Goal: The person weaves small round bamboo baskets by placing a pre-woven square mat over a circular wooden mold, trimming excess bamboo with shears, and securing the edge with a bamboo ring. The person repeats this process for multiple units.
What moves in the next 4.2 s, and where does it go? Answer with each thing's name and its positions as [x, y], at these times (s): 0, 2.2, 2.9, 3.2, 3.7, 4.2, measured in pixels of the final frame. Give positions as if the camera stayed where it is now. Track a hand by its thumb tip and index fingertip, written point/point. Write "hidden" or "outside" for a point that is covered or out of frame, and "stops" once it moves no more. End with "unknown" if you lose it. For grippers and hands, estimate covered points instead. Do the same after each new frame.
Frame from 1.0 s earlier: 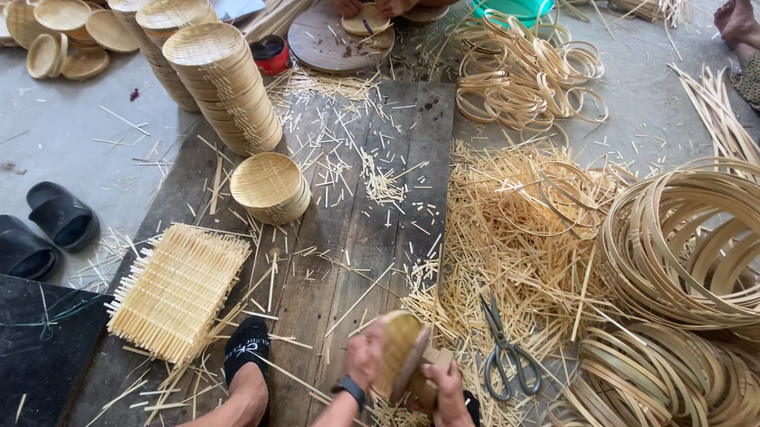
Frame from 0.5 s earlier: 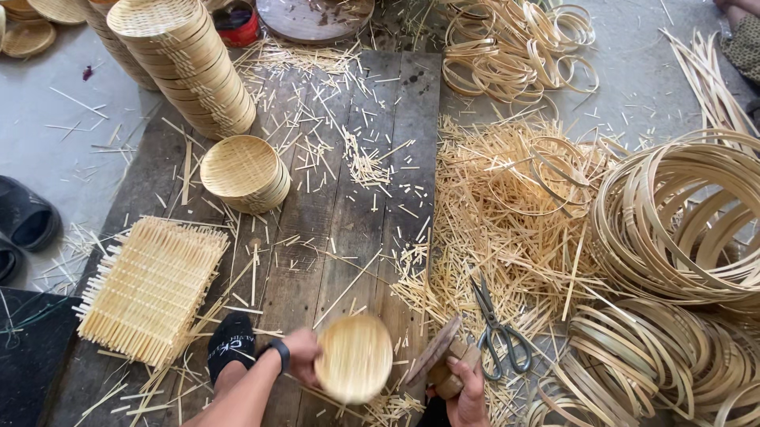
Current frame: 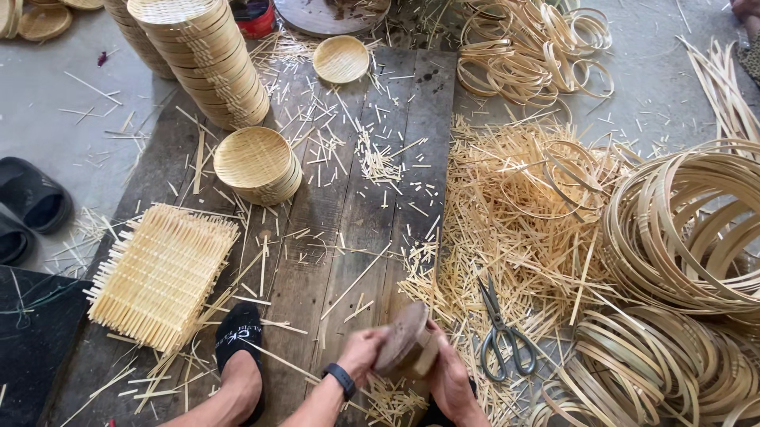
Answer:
round wooden mold with block base: [407, 340] [400, 313] hidden hidden hidden hidden
woven bamboo mat: [163, 278] [191, 259] [385, 340] [380, 333] stops
left hand: [384, 329]/[389, 329] [211, 310]/[204, 294] [359, 388]/[388, 366] [346, 330]/[323, 310] [344, 327]/[336, 321] [341, 328]/[338, 321]
right hand: [444, 341]/[428, 323] [403, 331]/[402, 337] [427, 343]/[426, 335] [415, 339]/[417, 330] [412, 338]/[417, 330] [416, 335]/[422, 327]

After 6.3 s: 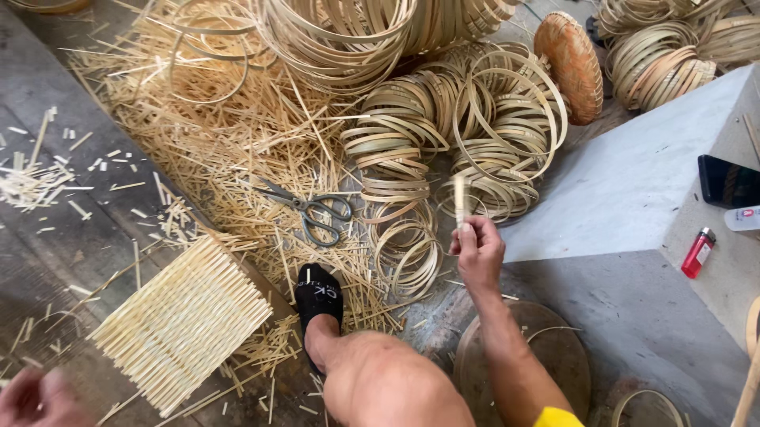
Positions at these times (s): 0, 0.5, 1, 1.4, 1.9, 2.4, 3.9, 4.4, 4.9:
woven bamboo mat: [182, 323] [182, 323] [182, 323] [182, 323] [182, 323] [182, 323] [182, 323] [182, 323] [176, 344]
thin bamboo ring: [460, 204] [250, 376] outside outside [69, 371] [144, 398] [190, 335] [191, 336] [181, 346]
left hand: [55, 371]/[23, 373] [150, 352]/[170, 322] outside/[112, 406] [25, 374]/[108, 420] outside [51, 377]/[52, 397] [153, 362]/[141, 364] [154, 365]/[142, 366] [137, 343]/[133, 340]
right hand: [465, 225]/[461, 223] [262, 271]/[257, 279] outside [115, 414]/outside [143, 293]/[133, 317] [149, 306]/[197, 325] [222, 300]/[222, 290] [220, 301]/[222, 291] [203, 382]/[155, 318]

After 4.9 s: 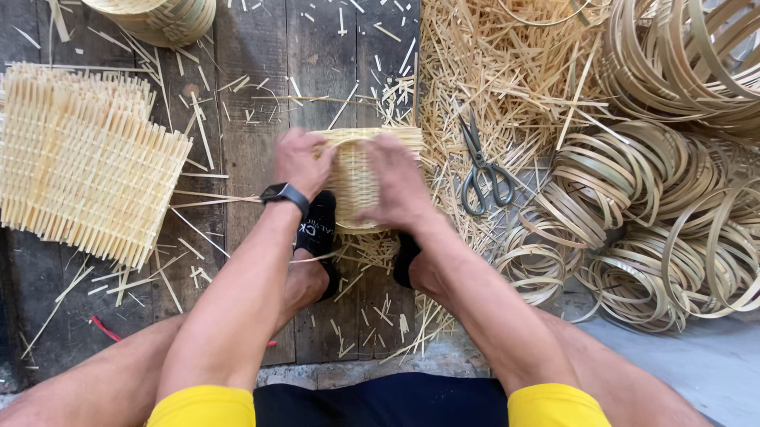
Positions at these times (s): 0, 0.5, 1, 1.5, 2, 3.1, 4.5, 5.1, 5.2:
round wooden mold with block base: hidden hidden hidden hidden [377, 167] [383, 172] [386, 177] stops
woven bamboo mat: [359, 178] [361, 153] [356, 147] [369, 146] [415, 169] [424, 131] [424, 141] stops
metal shears: [480, 167] [480, 167] [480, 167] [480, 167] [480, 167] [434, 185] [438, 180] [437, 178] [429, 177]
left hand: [330, 152]/[326, 147] [362, 143]/[362, 134] [359, 136]/[361, 141] [370, 144]/[359, 139] [371, 214]/[379, 204] [396, 199]/[378, 146] [396, 215]/[410, 183] [409, 205]/[375, 155] [398, 208]/[381, 155]
right hand: [360, 223]/[366, 146] [341, 227]/[346, 167] [363, 174]/[371, 148] [390, 123]/[369, 145] [513, 188]/[521, 190] [438, 203]/[459, 186] [458, 183]/[464, 181] [447, 189]/[463, 174] [444, 191]/[457, 176]

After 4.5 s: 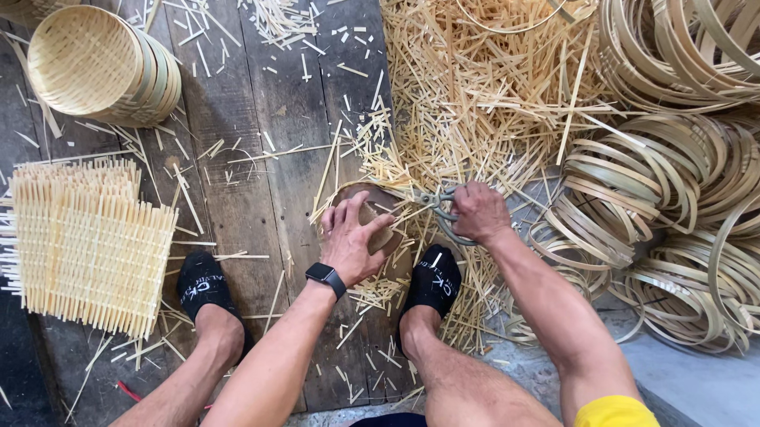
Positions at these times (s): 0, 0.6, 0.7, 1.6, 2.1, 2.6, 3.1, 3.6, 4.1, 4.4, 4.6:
round wooden mold with block base: [365, 218] [361, 222] [363, 224] [360, 229] [356, 227] [355, 230] [363, 238] [366, 237] stops
woven bamboo mat: [362, 216] [356, 222] [357, 224] [355, 225] [354, 227] [352, 230] [361, 237] [365, 236] [367, 241] [372, 239] [372, 237]
metal shears: [435, 202] [430, 202] [423, 201] [413, 203] [412, 202] [414, 203] [411, 204] [422, 206] [482, 172] stops
left hand: [380, 256]/[391, 222] [391, 246]/[345, 203] [381, 250]/[352, 201] [360, 259]/[374, 210] [377, 252]/[365, 209] [363, 268]/[380, 228] [362, 278]/[388, 251] [360, 277]/[389, 250] [352, 209]/[339, 204] [363, 203]/[355, 196] [360, 200]/[353, 194]
right hand: [456, 203]/[463, 200] [443, 213]/[459, 195] [441, 214]/[452, 197] [437, 213]/[448, 204] [434, 209]/[443, 198] [442, 204]/[449, 198] [429, 211]/[441, 195] [441, 211]/[447, 201] [471, 205]/[500, 179] [398, 225]/[402, 225] [398, 225]/[404, 226]

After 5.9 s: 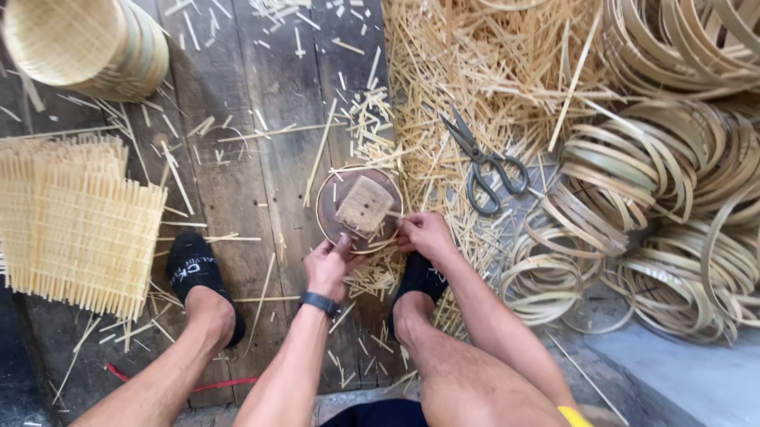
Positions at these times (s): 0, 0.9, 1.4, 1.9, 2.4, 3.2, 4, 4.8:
round wooden mold with block base: [361, 209] [422, 230] [406, 227] [344, 202] [347, 197] hidden hidden hidden
woven bamboo mat: [360, 210] [327, 235] outside stops
thin bamboo ring: [360, 210] [327, 235] outside stops
woven bamboo mat: [78, 237] [78, 237] [78, 237] [78, 237] [81, 223] [333, 209] [339, 177] [339, 177]
left hand: [346, 237]/[349, 232] [286, 232]/[288, 247] [338, 181]/[346, 192] [230, 200]/[204, 175] [97, 224]/[82, 212] [297, 216]/[273, 201] [258, 181]/[230, 170] [230, 169]/[208, 156]
right hand: [394, 218]/[396, 218] [437, 238]/[424, 217] [426, 235]/[410, 215] [382, 217]/[375, 218] [400, 214]/[390, 215] [375, 205]/[379, 190] [556, 231]/[565, 225] [652, 263]/[655, 267]

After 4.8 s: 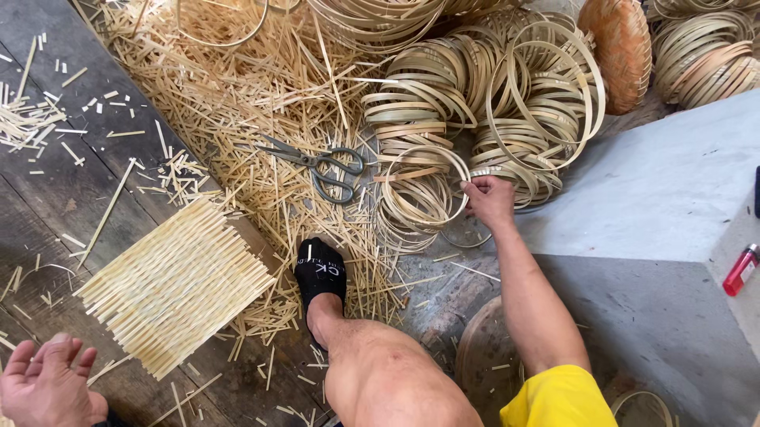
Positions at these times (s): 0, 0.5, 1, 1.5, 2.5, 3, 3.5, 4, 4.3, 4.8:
thin bamboo ring: [426, 185] [431, 204] [447, 183] [305, 154] [242, 337] [212, 347] [145, 329] [151, 326] [172, 339] [158, 312]
left hand: [64, 346]/[30, 351] [72, 343]/[40, 346] [91, 327]/[59, 331] [325, 209]/[329, 185] [111, 290]/[170, 294] [64, 297]/[121, 329] [25, 312]/[62, 327] [60, 309]/[75, 328] [100, 297]/[103, 322] [56, 303]/[75, 328]
right hand: [461, 183]/[468, 184] [423, 235]/[437, 211] [430, 215]/[438, 209] [338, 204]/[331, 201] [166, 322]/[162, 305] [90, 354]/[95, 338] [146, 247]/[157, 279] [149, 246]/[188, 281] [148, 273]/[202, 284] [155, 237]/[206, 256]

